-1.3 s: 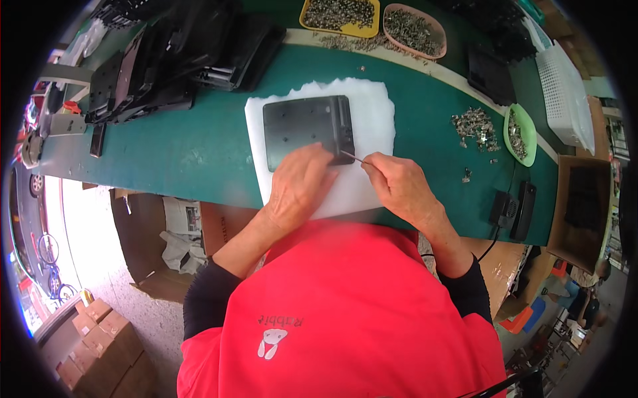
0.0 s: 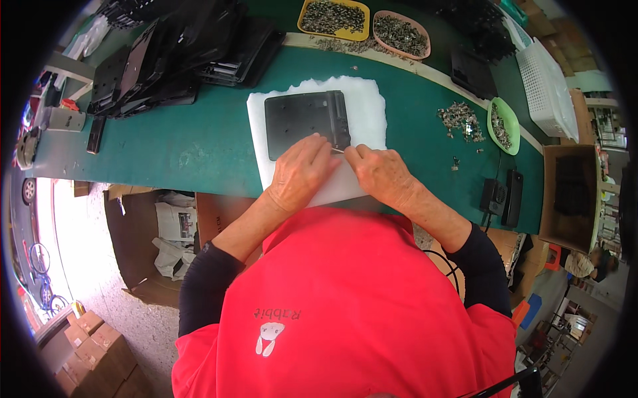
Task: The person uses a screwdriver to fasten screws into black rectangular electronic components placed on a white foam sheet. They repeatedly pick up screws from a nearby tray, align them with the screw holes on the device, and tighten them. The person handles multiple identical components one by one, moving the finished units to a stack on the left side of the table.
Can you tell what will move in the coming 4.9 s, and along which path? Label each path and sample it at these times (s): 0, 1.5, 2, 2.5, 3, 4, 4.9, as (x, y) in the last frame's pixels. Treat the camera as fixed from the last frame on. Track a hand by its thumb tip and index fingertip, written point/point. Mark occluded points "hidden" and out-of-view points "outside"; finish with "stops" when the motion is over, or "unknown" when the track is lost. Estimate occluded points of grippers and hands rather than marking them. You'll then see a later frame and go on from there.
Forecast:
yellow-handled screwdriver: (349, 153) (380, 93) (340, 72) (303, 57) (314, 70) (362, 76) (370, 71)
black rectangular plastic panel: (307, 125) (305, 125) (292, 124) (299, 126) (292, 126) (307, 128) (308, 128)
left hand: (332, 160)/(330, 139) (341, 155)/(342, 118) (330, 147)/(324, 112) (332, 146)/(326, 111) (327, 147)/(320, 114) (346, 154)/(341, 120) (349, 153)/(343, 121)
right hand: (358, 162)/(358, 160) (361, 90)/(358, 92) (290, 84)/(299, 83) (296, 70)/(310, 77) (306, 79)/(317, 83) (342, 77)/(344, 79) (346, 73)/(340, 73)

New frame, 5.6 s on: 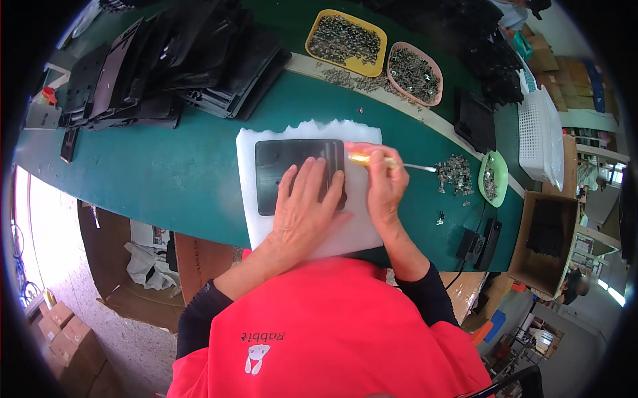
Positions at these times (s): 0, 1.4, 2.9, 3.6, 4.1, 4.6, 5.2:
yellow-handled screwdriver: (391, 163) (386, 162) (510, 186) (466, 187) (508, 162) (500, 123) (492, 127)
black rectangular plastic panel: (300, 177) (323, 203) (477, 140) (433, 212) (479, 138) (475, 121) (467, 117)
left hand: (342, 212)/(338, 177) (291, 155)/(304, 146) (338, 165)/(341, 160) (421, 202)/(423, 181) (472, 146)/(458, 137) (462, 131)/(451, 108) (465, 127)/(455, 99)
right hand: (372, 153)/(361, 151) (358, 174)/(355, 178) (506, 169)/(502, 166) (456, 200)/(448, 189) (501, 151)/(497, 150) (494, 118)/(487, 127) (486, 122)/(484, 128)

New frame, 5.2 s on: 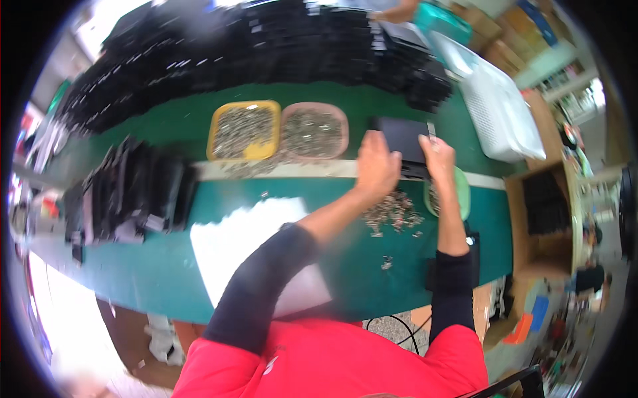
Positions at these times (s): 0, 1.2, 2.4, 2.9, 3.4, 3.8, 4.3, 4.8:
yellow-handled screwdriver: (433, 139) hidden (392, 218) (369, 223) (344, 225) (336, 240) (339, 239) (344, 232)
black rectangular plastic panel: hidden (105, 182) (272, 260) (273, 261) (272, 274) stops
small metal clip: hidden hidden (371, 214) (348, 224) (322, 238) (306, 250) (311, 253) (317, 238)
left hand: (396, 156)/(377, 131) (103, 175)/(94, 168) (283, 288)/(271, 247) (271, 270)/(238, 239) (289, 276)/(278, 248) (301, 257)/(303, 244) (304, 260)/(308, 258) (312, 245)/(316, 241)
right hand: (422, 137)/(426, 144) (411, 203)/(405, 198) (375, 218)/(378, 217) (351, 220)/(351, 219) (327, 236)/(330, 236) (312, 247)/(313, 244) (315, 245)/(315, 242) (322, 235)/(315, 239)

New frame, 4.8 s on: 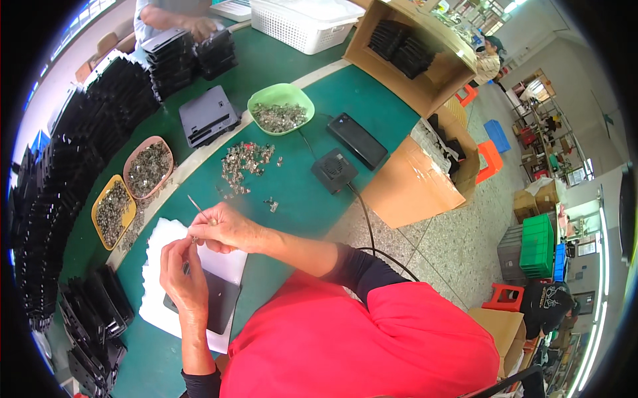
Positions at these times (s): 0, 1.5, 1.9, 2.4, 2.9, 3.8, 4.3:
yellow-handled screwdriver: (206, 216) (224, 225) (230, 224) (227, 218) (220, 226) stops
small metal clip: (191, 238) (216, 258) (224, 259) (222, 250) (216, 254) (219, 255) (222, 256)
left hand: (193, 245)/(191, 240) (210, 262)/(215, 258) (220, 264)/(226, 267) (218, 258)/(222, 256) (214, 258)/(211, 261) (209, 263)/(214, 255) (216, 261)/(222, 261)
right hand: (191, 233)/(194, 240) (218, 251)/(218, 253) (228, 252)/(229, 254) (224, 244)/(219, 243) (218, 251)/(213, 248) (223, 245)/(221, 245) (226, 248)/(223, 248)

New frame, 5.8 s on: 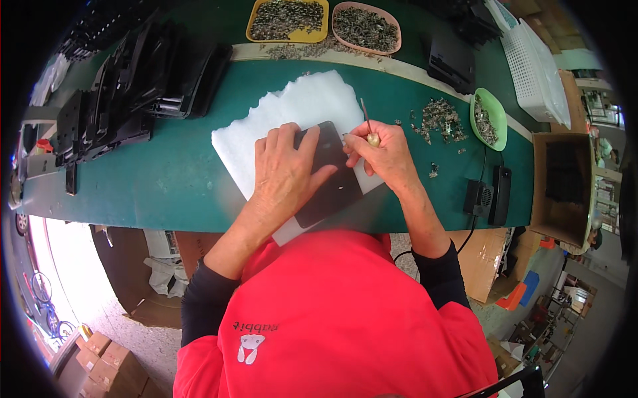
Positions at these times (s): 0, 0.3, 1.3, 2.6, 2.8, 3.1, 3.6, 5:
yellow-handled screwdriver: (371, 131) (365, 126) (356, 131) (355, 124) (357, 127) (354, 151) (344, 147) (344, 143)
left hand: (323, 169)/(316, 129) (328, 171)/(318, 130) (328, 172)/(319, 132) (329, 170)/(318, 131) (330, 169)/(319, 130) (326, 168)/(310, 134) (325, 170)/(310, 135) (315, 158)/(301, 129)
right hand: (346, 138)/(349, 142) (342, 130)/(349, 136) (339, 131)/(353, 138) (337, 133)/(342, 133) (343, 132)/(348, 127) (362, 156)/(351, 136) (356, 165)/(345, 138) (357, 157)/(348, 138)

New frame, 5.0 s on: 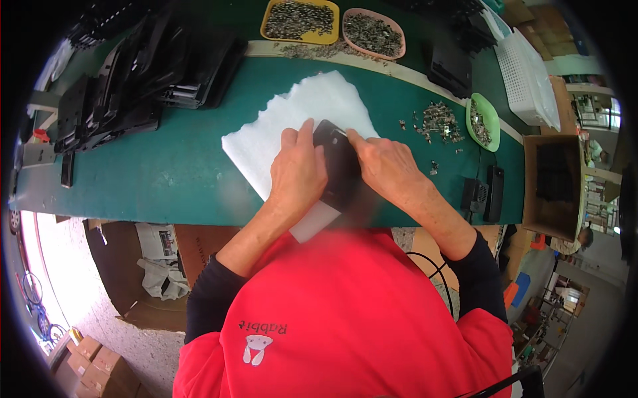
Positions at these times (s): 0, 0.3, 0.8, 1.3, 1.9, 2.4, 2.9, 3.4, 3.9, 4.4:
yellow-handled screwdriver: (353, 140) (332, 135) (327, 138) (325, 140) (328, 140) (329, 141) (321, 126) (342, 131) (322, 138) hidden
left hand: (325, 153)/(312, 125) (306, 148)/(293, 138) (310, 153)/(295, 147) (311, 153)/(298, 150) (311, 153)/(297, 148) (313, 156)/(299, 150) (310, 152)/(296, 147) stops
right hand: (364, 154)/(356, 135) (346, 146)/(332, 127) (346, 156)/(328, 132) (347, 163)/(327, 135) (350, 155)/(331, 131) (342, 144)/(329, 137) (348, 127)/(346, 132) (350, 135)/(343, 135) (341, 153)/(319, 132) (336, 157)/(324, 133)

